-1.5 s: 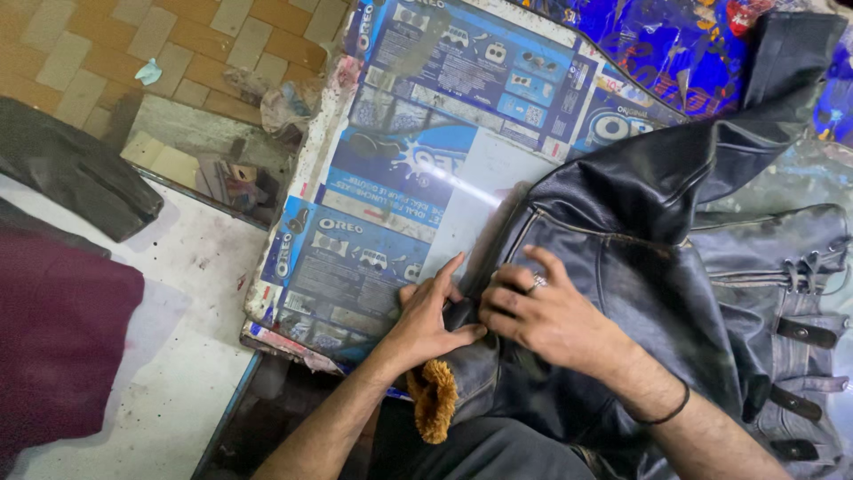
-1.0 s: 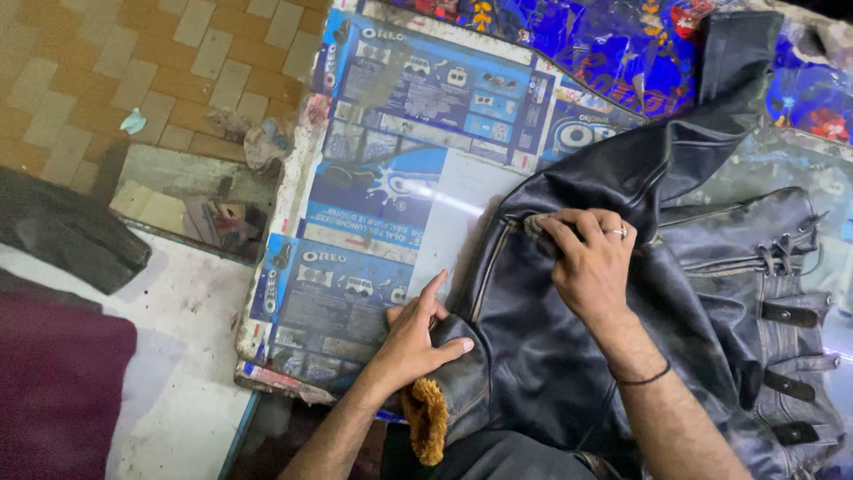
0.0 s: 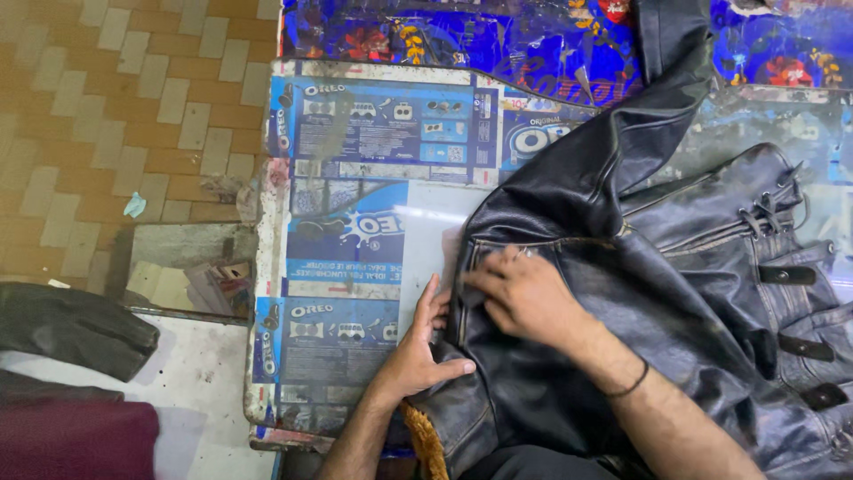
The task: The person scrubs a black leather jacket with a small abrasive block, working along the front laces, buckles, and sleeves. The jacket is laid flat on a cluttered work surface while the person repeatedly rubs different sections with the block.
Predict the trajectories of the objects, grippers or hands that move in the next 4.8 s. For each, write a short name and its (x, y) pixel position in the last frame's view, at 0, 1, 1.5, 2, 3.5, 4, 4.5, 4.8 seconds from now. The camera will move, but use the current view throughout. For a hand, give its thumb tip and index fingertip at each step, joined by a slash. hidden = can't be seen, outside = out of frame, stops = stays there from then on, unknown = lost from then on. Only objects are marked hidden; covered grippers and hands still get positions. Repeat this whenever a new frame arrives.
black leather jacket with fur collar: (633, 307) (627, 306) (638, 305) (641, 301) (640, 293) (634, 274) (653, 299) (624, 269)
small orange and grey abrasive block: (475, 289) (604, 320) (574, 278) (591, 295) (609, 337) (568, 364) (602, 324) (581, 362)
left hand: (472, 368)/(433, 275) (516, 204)/(501, 131) (527, 197)/(523, 124) (527, 193)/(522, 121) outside/(628, 407) outside/(651, 423) (554, 465)/(539, 450) (501, 427)/(497, 424)
right hand: (490, 308)/(464, 278) (597, 323)/(610, 305) (572, 289)/(580, 269) (592, 307)/(598, 287) (632, 353)/(609, 334) (587, 376)/(557, 364) (610, 328)/(586, 319) (610, 376)/(575, 359)

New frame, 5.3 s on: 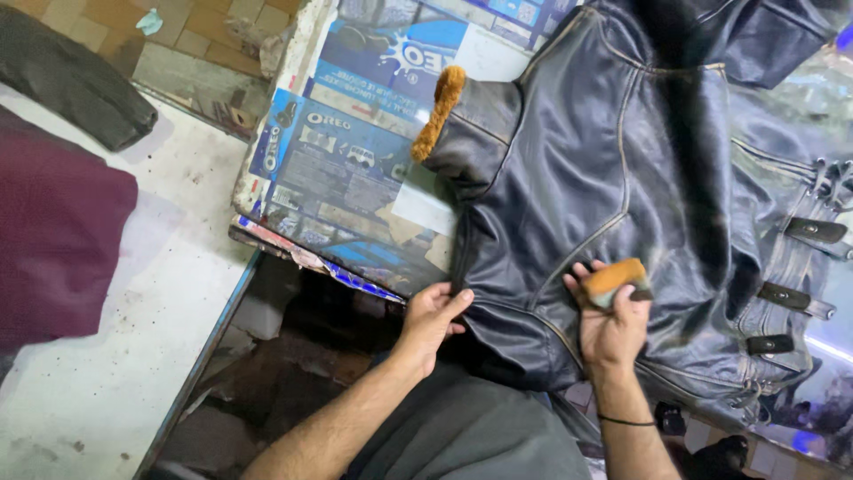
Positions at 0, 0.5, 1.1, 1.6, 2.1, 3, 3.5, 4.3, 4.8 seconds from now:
black leather jacket with fur collar: (656, 193) (668, 195) (653, 196) (656, 198) (664, 194) (659, 190) (649, 192) (662, 214) (673, 197)
small orange and grey abrasive block: (616, 283) (597, 308) (510, 312) (524, 311) (519, 308) (583, 328) (486, 312) (588, 257) (566, 258)
left hand: (470, 295)/(470, 291) (502, 303)/(502, 300) (503, 315)/(501, 294) (512, 324)/(501, 300) (508, 332)/(516, 318) (501, 332)/(511, 311) (486, 312)/(474, 309) (487, 218)/(474, 201) (496, 225)/(509, 203)
right hand: (632, 285)/(625, 267) (617, 318)/(609, 295) (507, 335)/(499, 309) (541, 341)/(524, 307) (531, 337)/(518, 304) (596, 348)/(582, 310) (505, 338)/(485, 306) (605, 249)/(596, 228) (566, 254)/(570, 241)

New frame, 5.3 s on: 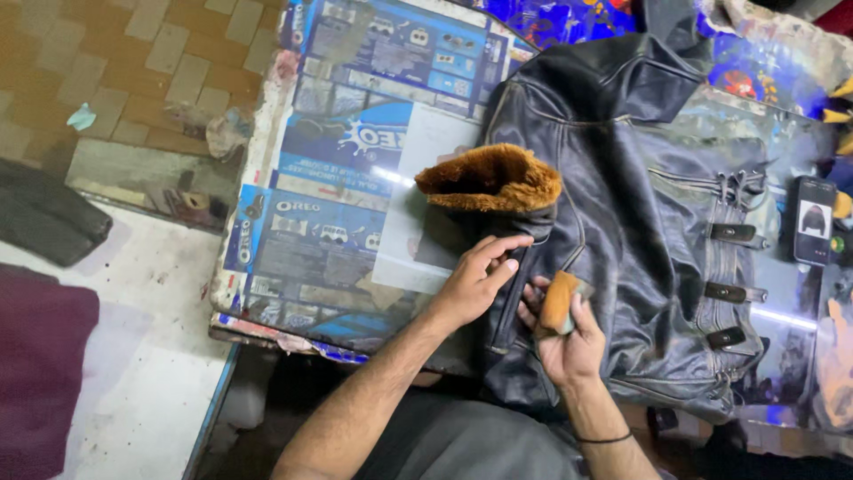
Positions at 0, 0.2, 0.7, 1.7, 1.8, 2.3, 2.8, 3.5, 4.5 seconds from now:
black leather jacket with fur collar: (616, 227) (629, 229) (633, 239) (639, 231) (638, 233) (637, 225) (638, 220) (639, 231) (644, 234)
small orange and grey abrasive block: (564, 303) (579, 305) (578, 267) (588, 311) (578, 297) (565, 274) (558, 261) (598, 306) (553, 410)
left hand: (515, 266)/(528, 241) (528, 268)/(539, 241) (534, 273)/(549, 244) (528, 297)/(548, 236) (534, 295)/(551, 232) (529, 290)/(548, 228) (524, 291)/(543, 230) (530, 274)/(536, 232) (485, 283)/(485, 245)
right hand: (584, 296)/(558, 279) (595, 297)/(578, 279) (571, 263)/(586, 256) (614, 333)/(599, 290) (605, 335)/(573, 300) (577, 289)/(551, 272) (575, 280)/(549, 261) (594, 321)/(600, 287) (576, 422)/(553, 390)

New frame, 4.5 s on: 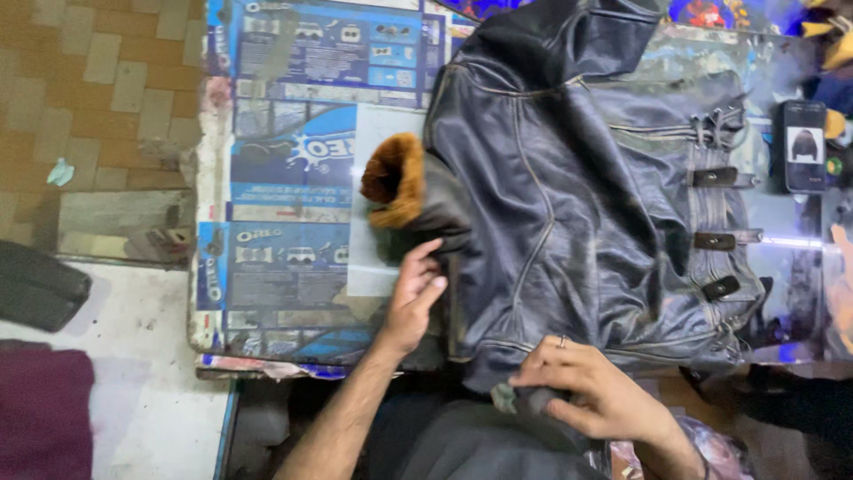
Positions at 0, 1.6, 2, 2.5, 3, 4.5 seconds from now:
black leather jacket with fur collar: (586, 203) (499, 231) (503, 234) (518, 227) (596, 219) (549, 192)
small orange and grey abrasive block: (522, 399) (847, 274) (850, 280) (808, 246) (790, 229) (421, 156)
left hand: (443, 282)/(436, 244) (363, 307)/(352, 289) (347, 310)/(345, 293) (360, 316)/(346, 292) (445, 265)/(446, 245) (375, 176)/(349, 121)
right hand: (547, 405)/(518, 378) outside outside (814, 244)/(823, 245) (799, 230)/(809, 215) (440, 162)/(440, 137)

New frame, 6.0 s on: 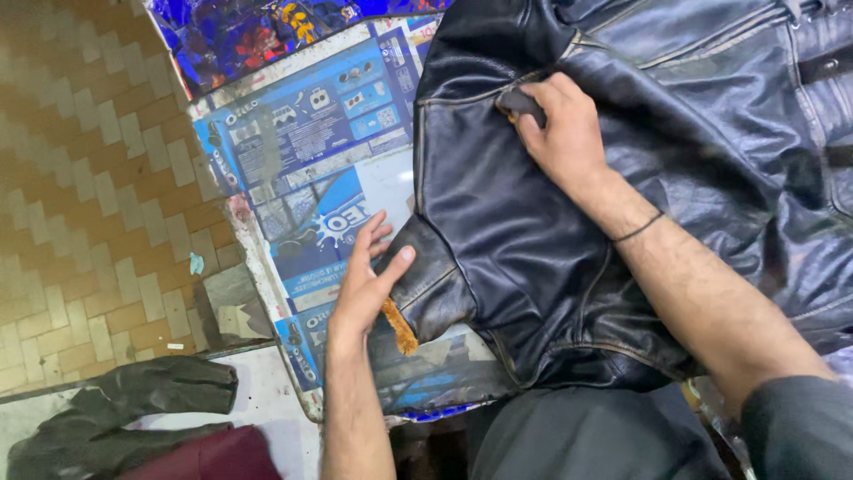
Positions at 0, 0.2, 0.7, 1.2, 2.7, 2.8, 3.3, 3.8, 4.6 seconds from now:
black leather jacket with fur collar: (646, 173) (642, 167) (650, 158) (648, 170) (645, 177) (647, 174) (642, 165) (637, 162) (637, 147)
small orange and grey abrasive block: (518, 104) (469, 202) (472, 206) (576, 199) (566, 160) (579, 212) (517, 262) (612, 168) (833, 272)
left hand: (417, 257)/(385, 210) (417, 270)/(392, 235) (402, 270)/(374, 243) (412, 293)/(400, 295) (448, 328)/(410, 316) (448, 309)/(408, 298) (439, 295)/(381, 285) (440, 294)/(404, 280) (835, 297)/(780, 249)
right hand: (506, 126)/(505, 111) (494, 205)/(476, 181) (503, 192)/(478, 175) (588, 216)/(559, 201) (567, 162)/(572, 141) (585, 204)/(584, 187) (554, 257)/(546, 235) (598, 162)/(604, 141) outside/(847, 242)

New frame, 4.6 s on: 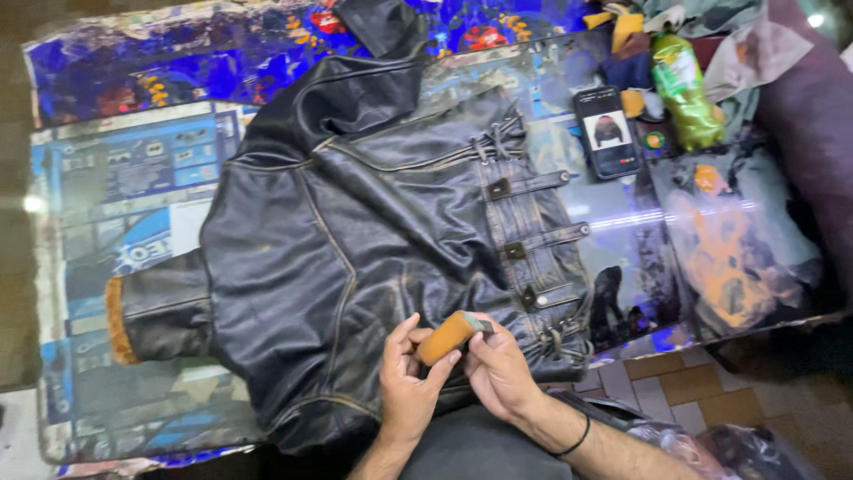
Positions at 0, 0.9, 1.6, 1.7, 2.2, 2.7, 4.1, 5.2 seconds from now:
small orange and grey abrasive block: (453, 339) (792, 249) (765, 176) (763, 175) (774, 187) (742, 192) (746, 213) (720, 228)
left hand: (454, 358)/(421, 318) (286, 350)/(260, 348) (343, 349)/(306, 325) (343, 348)/(308, 325) (348, 345)/(311, 321) (349, 344)/(313, 318) (363, 331)/(326, 304) (422, 318)/(398, 283)
right hand: (479, 335)/(465, 319) (790, 248)/(796, 234) (767, 174)/(775, 163) (767, 174)/(773, 163) (774, 183)/(777, 176) (745, 195)/(742, 184) (734, 227)/(731, 214) (752, 224)/(730, 214)

